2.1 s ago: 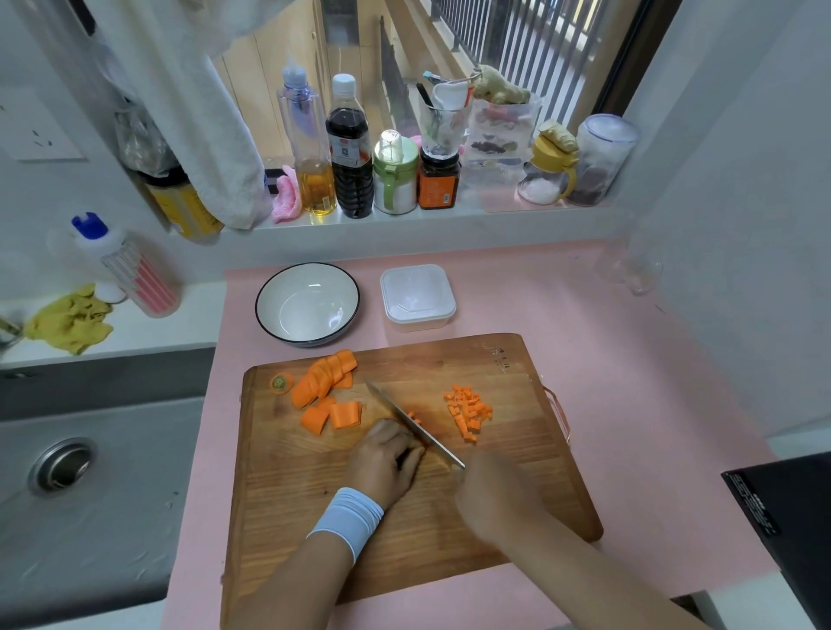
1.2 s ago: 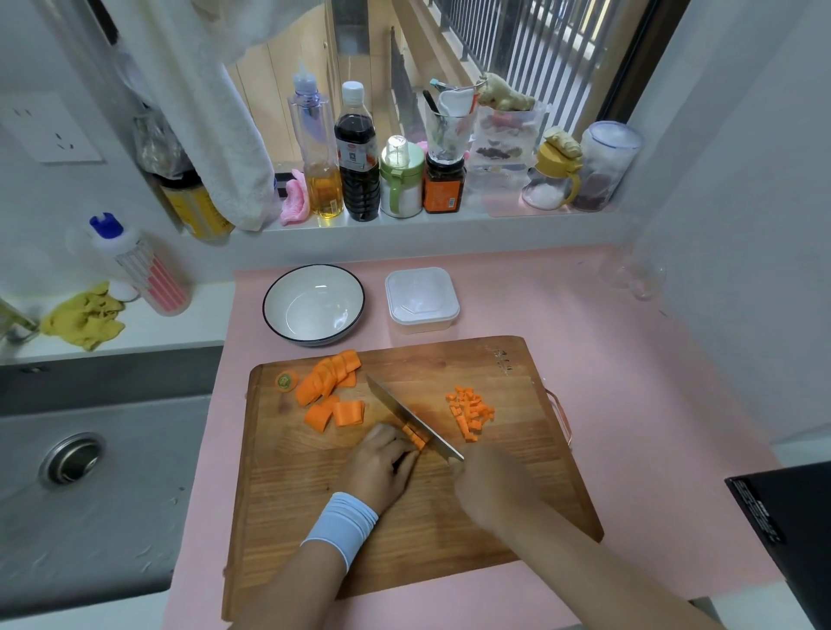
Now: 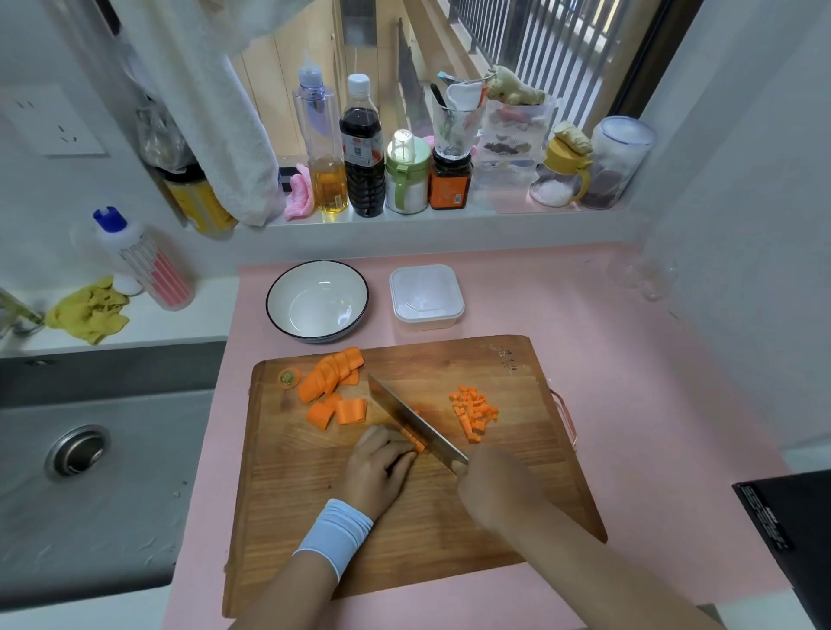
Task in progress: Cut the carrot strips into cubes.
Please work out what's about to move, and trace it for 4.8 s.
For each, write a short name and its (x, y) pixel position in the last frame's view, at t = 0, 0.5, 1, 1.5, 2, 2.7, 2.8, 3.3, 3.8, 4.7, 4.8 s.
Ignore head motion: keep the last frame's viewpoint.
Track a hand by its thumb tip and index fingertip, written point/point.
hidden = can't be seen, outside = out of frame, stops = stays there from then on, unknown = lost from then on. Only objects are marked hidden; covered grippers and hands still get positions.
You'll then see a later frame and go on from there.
steel cleaver with black handle: (428, 433) (428, 435) (433, 444) (427, 441) (448, 431) (469, 406) (470, 406) (469, 435) (464, 436) (512, 402) (522, 403)
bunch of carrot strips: (414, 436) (421, 437) (418, 428) (416, 423) (431, 443) (443, 423) (437, 424) (440, 416) (442, 409) (429, 418) (429, 417)
left hand: (412, 450)/(412, 447) (414, 452)/(417, 451) (415, 453)/(418, 451) (414, 454)/(416, 451) (420, 450)/(422, 446) (416, 419)/(435, 416) (381, 399)/(403, 392) (425, 407)/(456, 418) (413, 401)/(451, 409) (432, 435)/(418, 393) (437, 437)/(415, 392)
right hand: (455, 463)/(458, 473) (458, 462)/(459, 473) (466, 473)/(475, 490) (456, 469)/(463, 486) (473, 450)/(477, 465) (494, 427)/(497, 447) (496, 428)/(500, 449) (512, 449)/(493, 447) (510, 448)/(490, 446) (534, 423)/(529, 438) (543, 423)/(537, 436)

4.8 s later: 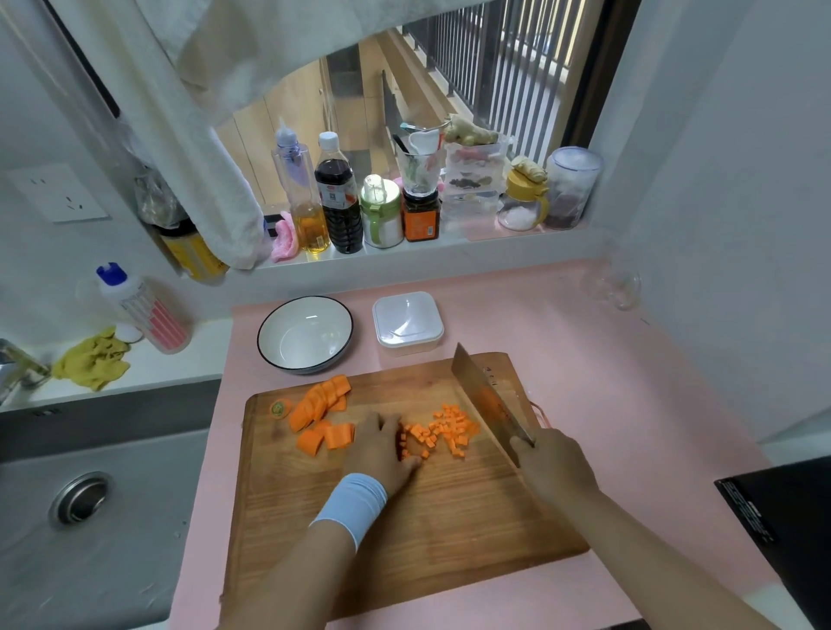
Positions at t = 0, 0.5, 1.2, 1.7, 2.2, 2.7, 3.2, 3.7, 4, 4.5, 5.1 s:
steel cleaver with black handle: (497, 414) (472, 415) (462, 435) (454, 427) (515, 411) (478, 409) (402, 423) (415, 428) (428, 422) (416, 434) (406, 445)
stack of carrot slices: hidden hidden (349, 437) (364, 442) (366, 443) (368, 446) (369, 448) (398, 457) (405, 450) (409, 442) (406, 439)
pile of diced carrot: (453, 429) (449, 428) (456, 417) (461, 408) (467, 426) (451, 418) stops
left hand: (421, 455)/(399, 413) (407, 418)/(416, 402) (337, 444)/(349, 416) (429, 460)/(428, 447) (481, 452)/(460, 414) (387, 427)/(395, 412) (369, 459)/(368, 433) (405, 471)/(402, 440) (393, 453)/(408, 436) (400, 460)/(408, 457) (408, 454)/(415, 450)
right hand: (517, 432)/(514, 445) (494, 432)/(494, 460) (482, 449)/(483, 476) (477, 444)/(480, 472) (537, 436)/(528, 455) (498, 431)/(489, 455) (426, 443)/(428, 471) (443, 446)/(442, 473) (455, 439)/(452, 470) (448, 453)/(443, 468) (440, 465)/(431, 454)

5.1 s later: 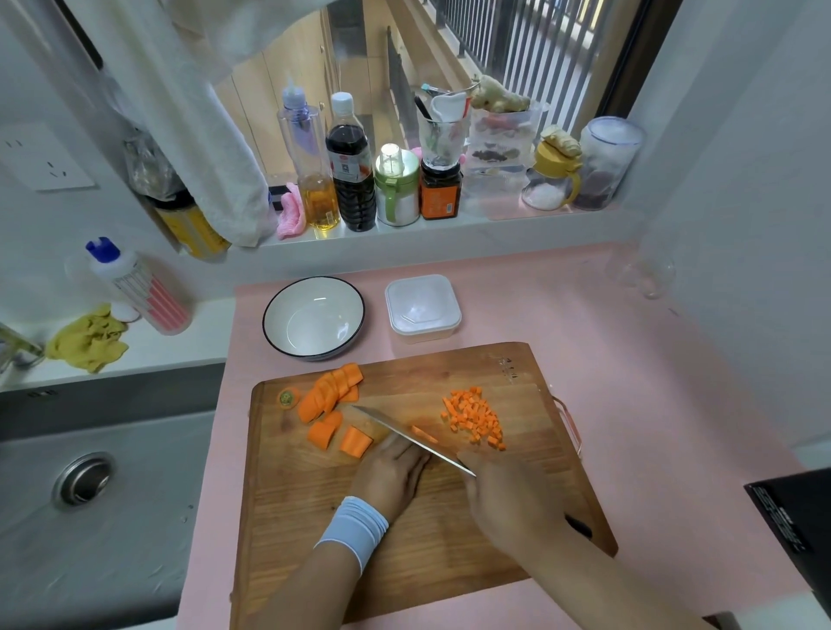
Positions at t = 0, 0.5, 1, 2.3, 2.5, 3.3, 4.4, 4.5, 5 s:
left hand: (426, 452)/(432, 447) (424, 452)/(431, 446) (425, 450)/(426, 452) (426, 453)/(428, 453) (426, 451)/(426, 453) (426, 453)/(426, 454) (424, 452)/(423, 458) stops
right hand: (463, 468)/(452, 455) (468, 465)/(460, 461) (473, 464)/(469, 477) (477, 472)/(473, 488) (474, 468)/(477, 487) (473, 472)/(472, 481) (472, 470)/(474, 485) (469, 469)/(470, 482) (470, 473)/(480, 494)

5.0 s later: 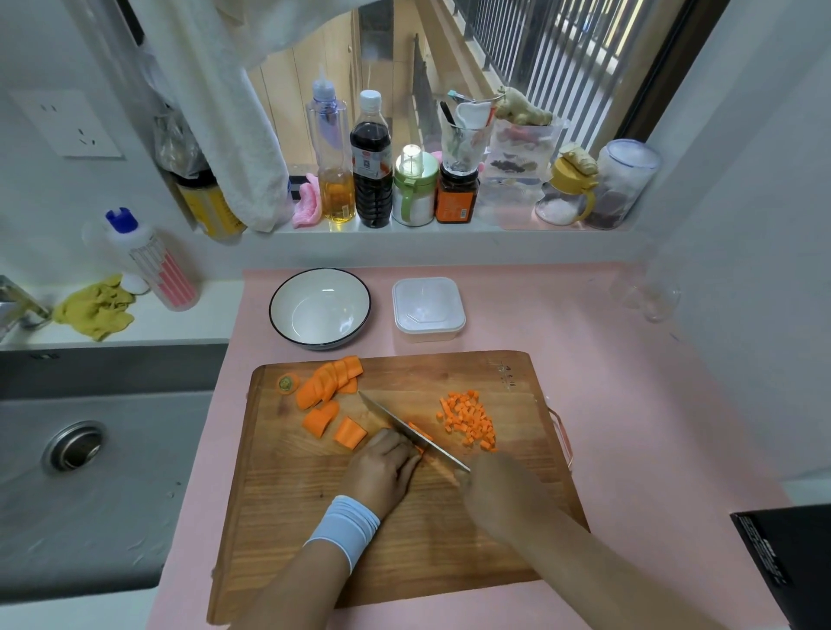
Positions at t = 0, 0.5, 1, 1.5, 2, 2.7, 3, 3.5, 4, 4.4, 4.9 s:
steel cleaver with black handle: (425, 440) (424, 438) (421, 441) (429, 445) (423, 440) (448, 413) (453, 412) (436, 435) (434, 441) (419, 452) (421, 454)
stack of carrot slices: (418, 435) (421, 445) (418, 436) (423, 452) (418, 456) (415, 443) stops
left hand: (418, 450)/(414, 457) (417, 455)/(416, 456) (416, 456)/(413, 459) (416, 455)/(414, 458) (414, 453)/(414, 455) (409, 455)/(422, 422) (417, 448)/(417, 422) (405, 460)/(416, 456) stops
right hand: (461, 473)/(470, 495) (456, 465)/(461, 484) (459, 473)/(461, 490) (458, 471)/(466, 490) (454, 463)/(462, 477) (473, 435)/(482, 451) (476, 433)/(483, 453) (461, 457)/(466, 469) (464, 464)/(468, 477) (458, 476)/(457, 477) (463, 480)/(461, 484)

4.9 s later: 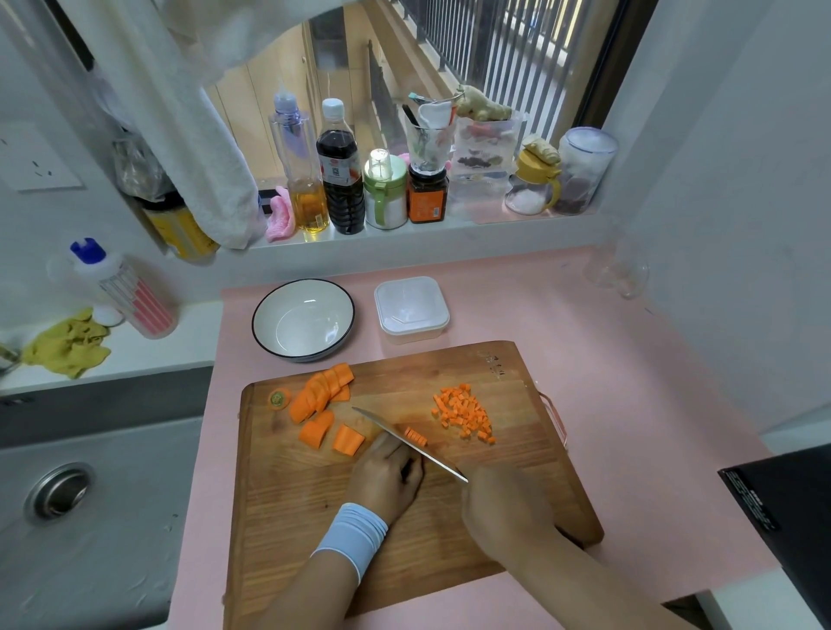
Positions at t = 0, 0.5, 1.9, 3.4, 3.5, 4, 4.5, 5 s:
left hand: (415, 457)/(416, 459) (416, 457)/(415, 462) (418, 456)/(417, 461) (411, 463)/(411, 466) (411, 463)/(411, 467) (412, 464)/(412, 464) (412, 461)/(412, 466) (405, 471)/(401, 461)
right hand: (465, 471)/(464, 476) (458, 462)/(461, 477) (455, 463)/(460, 477) (457, 466)/(463, 484) (454, 467)/(461, 483) (463, 481)/(469, 493) (452, 471)/(459, 482) (448, 461)/(460, 478)

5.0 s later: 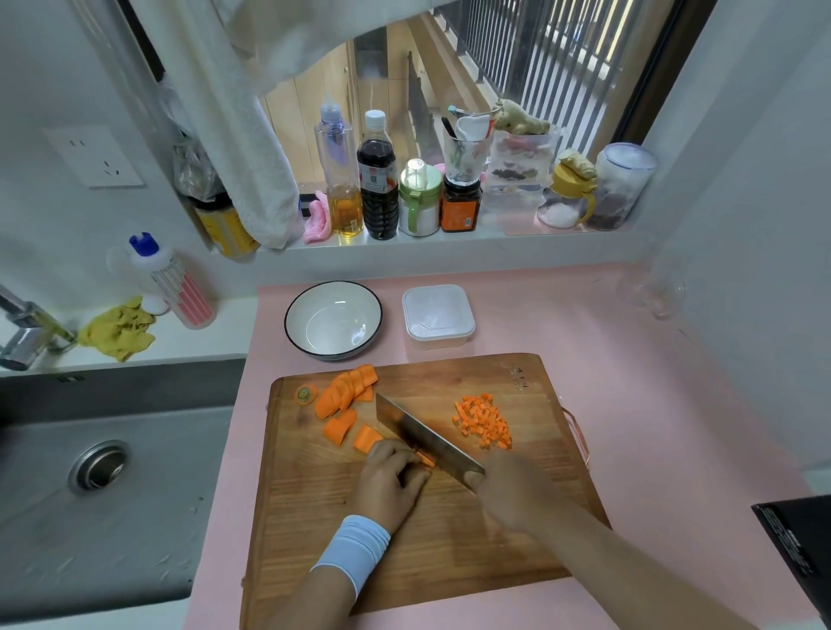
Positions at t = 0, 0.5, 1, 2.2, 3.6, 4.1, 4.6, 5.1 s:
steel cleaver with black handle: (439, 448) (474, 428) (484, 449) (446, 452) (443, 437) (427, 445) (438, 450) (431, 437)
stack of carrot slices: (426, 456) (438, 440) (467, 424) hidden hidden hidden hidden hidden
stack of carrot slices: (367, 439) hidden hidden (371, 442) (421, 443) stops
left hand: (422, 475)/(420, 465) (384, 422)/(390, 423) (434, 422)/(468, 430) (369, 447)/(378, 419) (414, 452)/(415, 446) (422, 452)/(427, 446) stops
right hand: (467, 468)/(477, 487) (508, 440)/(501, 445) (534, 460)/(522, 466) (466, 467)/(467, 497) (470, 456)/(471, 481) (463, 469)/(456, 461) (463, 471)/(458, 476) (467, 468)/(458, 481)

